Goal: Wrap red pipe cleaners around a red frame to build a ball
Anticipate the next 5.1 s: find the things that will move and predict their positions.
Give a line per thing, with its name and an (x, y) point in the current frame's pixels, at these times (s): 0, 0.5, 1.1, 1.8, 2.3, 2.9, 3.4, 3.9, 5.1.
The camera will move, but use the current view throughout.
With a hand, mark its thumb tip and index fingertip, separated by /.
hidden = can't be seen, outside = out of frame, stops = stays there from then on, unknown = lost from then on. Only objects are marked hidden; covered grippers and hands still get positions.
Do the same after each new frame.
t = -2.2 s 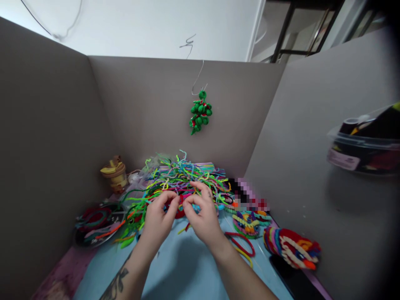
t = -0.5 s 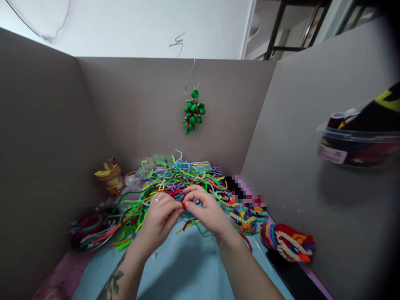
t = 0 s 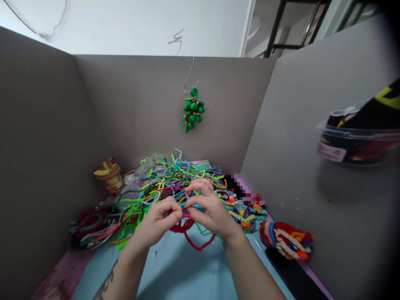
red pipe cleaner ball frame with loose tail: (182, 222) (185, 225) (182, 216) (187, 214) (183, 210) (178, 216) stops
left hand: (183, 211)/(179, 221) (183, 211)/(176, 219) (182, 203)/(178, 211) (176, 199)/(185, 202) (176, 198)/(179, 197) (182, 206)/(175, 212) (181, 207)/(178, 217) (183, 208)/(179, 219) (181, 210)/(174, 204)
right hand: (190, 207)/(185, 211) (185, 207)/(184, 207) (194, 204)/(185, 197) (187, 196)/(187, 197) (184, 196)/(185, 197) (183, 203)/(176, 205) (182, 203)/(181, 209) (185, 203)/(185, 210) (182, 206)/(177, 207)

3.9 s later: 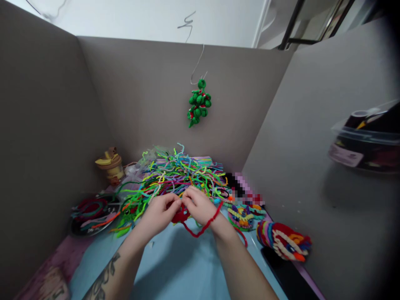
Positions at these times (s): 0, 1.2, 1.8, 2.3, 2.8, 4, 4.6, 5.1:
red pipe cleaner ball frame with loose tail: (181, 212) (179, 212) (179, 214) (174, 203) (181, 208) (177, 202) (177, 206) (178, 208)
left hand: (183, 202)/(178, 213) (180, 204)/(174, 198) (181, 202)/(175, 197) (171, 193)/(165, 187) (179, 193)/(178, 197) (176, 194)/(177, 197) (179, 197)/(180, 205) (179, 197)/(176, 206)
right hand: (184, 197)/(185, 205) (182, 200)/(177, 201) (179, 200)/(176, 204) (188, 187)/(181, 185) (182, 195)/(183, 198) (181, 193)/(179, 198) (180, 194)/(181, 193) (178, 194)/(176, 196)

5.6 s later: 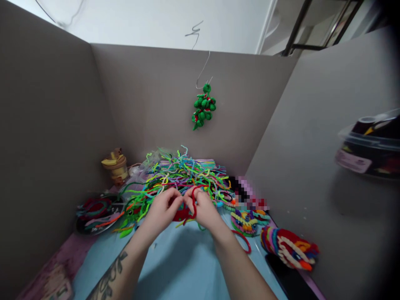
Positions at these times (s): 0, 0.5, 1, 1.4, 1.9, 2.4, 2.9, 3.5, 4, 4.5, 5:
red pipe cleaner ball frame with loose tail: (183, 211) (184, 201) (181, 204) (187, 200) (183, 201) (185, 198) (185, 199) (183, 194) (183, 195) (181, 197) (182, 206)
left hand: (182, 196)/(181, 201) (179, 192)/(180, 198) (176, 190)/(178, 192) (178, 192)/(179, 188) (183, 195)/(183, 202) (183, 200)/(185, 192) (181, 203)/(186, 194) (185, 198)/(186, 200) (185, 196)/(182, 191) (183, 196)/(180, 200) (182, 198)/(179, 206)
right hand: (186, 197)/(185, 203) (190, 188)/(189, 195) (188, 189)/(188, 192) (193, 188)/(195, 187) (186, 195)/(187, 195) (187, 197)/(186, 199) (186, 199)/(184, 202) (190, 196)/(185, 199) (189, 194)/(187, 198) (186, 197)/(183, 196) (181, 200)/(177, 200)

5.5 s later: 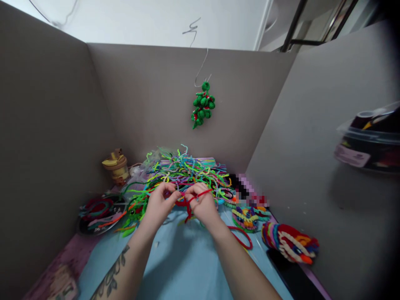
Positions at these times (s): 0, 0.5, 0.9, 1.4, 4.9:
red pipe cleaner ball frame with loose tail: (183, 200) (180, 198) (184, 190) (181, 192) (173, 189)
left hand: (180, 191)/(175, 192) (175, 187)/(179, 186) (180, 195)/(179, 178) (180, 197)/(182, 181) (163, 181)/(167, 173)
right hand: (187, 195)/(187, 197) (190, 191)/(189, 192) (191, 186)/(190, 184) (190, 190)/(186, 188) unknown

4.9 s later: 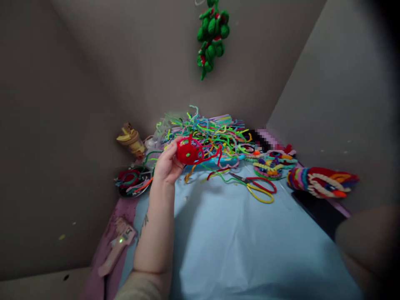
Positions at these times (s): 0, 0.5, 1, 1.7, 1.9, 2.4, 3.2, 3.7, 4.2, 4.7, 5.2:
red pipe cleaner ball frame with loose tail: (189, 151) (187, 152) (183, 147) (207, 152) (205, 149) (207, 164) (205, 162) (206, 159) (205, 160) (207, 152) (203, 154)
left hand: (177, 145)/(180, 137) (174, 144)/(176, 135) (169, 146)/(168, 139) (192, 146)/(191, 141) (190, 146)/(189, 141) (206, 155)/(204, 161) (205, 155)/(206, 158) (207, 155)/(208, 160) (207, 155)/(208, 160) (196, 149)/(200, 149) (198, 148)/(200, 148)

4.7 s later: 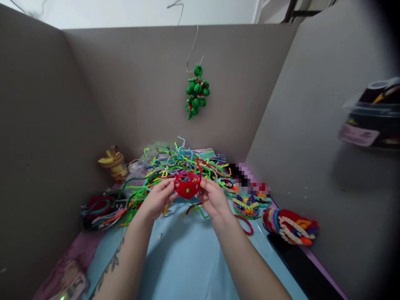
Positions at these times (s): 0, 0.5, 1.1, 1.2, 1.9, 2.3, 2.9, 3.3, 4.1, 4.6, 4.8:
red pipe cleaner ball frame with loose tail: (187, 186) (183, 188) (186, 186) (187, 186) (187, 189) (189, 194) (189, 201) (189, 186) (187, 197) (187, 200) (187, 187)
left hand: (177, 182)/(181, 182) (178, 182)/(181, 181) (190, 196)/(188, 179) (190, 197)/(188, 178) (189, 195)/(190, 192) (187, 198)/(189, 200) (185, 206)/(187, 211) (175, 190)/(176, 173) (183, 198)/(183, 177) (181, 196)/(182, 174) (178, 187)/(175, 177)
right hand: (198, 180)/(199, 182) (193, 184)/(195, 187) (195, 180)/(196, 185) (194, 181)/(197, 184) (193, 182)/(195, 186) (193, 186)/(195, 189) (189, 191)/(193, 197) (196, 179)/(197, 179) (194, 182)/(193, 183) (188, 187)/(184, 187) (195, 181)/(192, 179)

